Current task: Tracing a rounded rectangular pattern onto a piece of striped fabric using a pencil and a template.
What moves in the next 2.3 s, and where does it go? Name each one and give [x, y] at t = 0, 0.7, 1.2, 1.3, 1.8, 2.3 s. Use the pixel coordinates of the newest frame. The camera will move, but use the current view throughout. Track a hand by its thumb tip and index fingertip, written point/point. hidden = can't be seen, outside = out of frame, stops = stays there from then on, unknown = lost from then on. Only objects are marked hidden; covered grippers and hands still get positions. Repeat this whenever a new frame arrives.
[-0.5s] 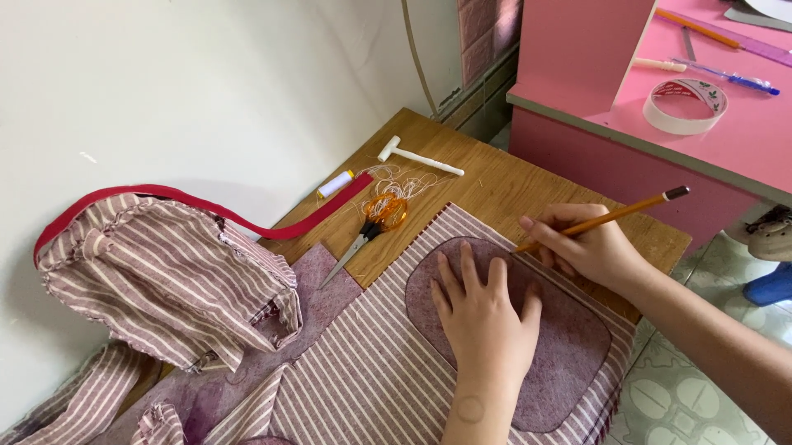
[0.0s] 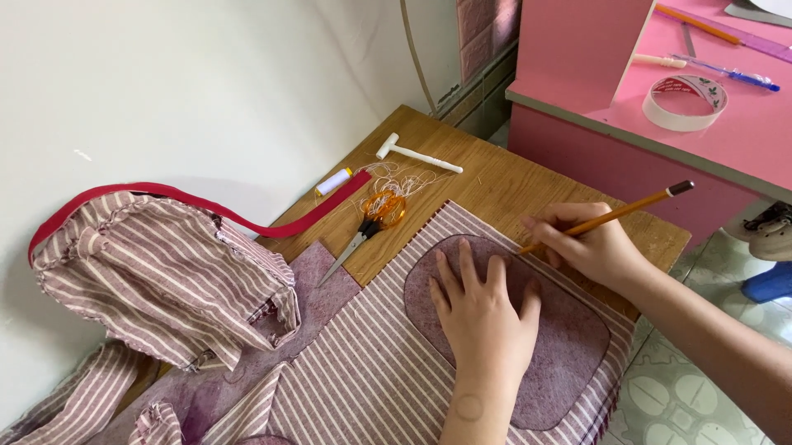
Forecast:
orange pencil with dark tip: [606, 218] [611, 222] [619, 230] [619, 229] [619, 234] [623, 241]
right hand: [526, 225]/[534, 244] [535, 230]/[535, 241] [536, 235]/[561, 256] [536, 236]/[559, 257] [535, 241]/[541, 255] [535, 247]/[563, 266]

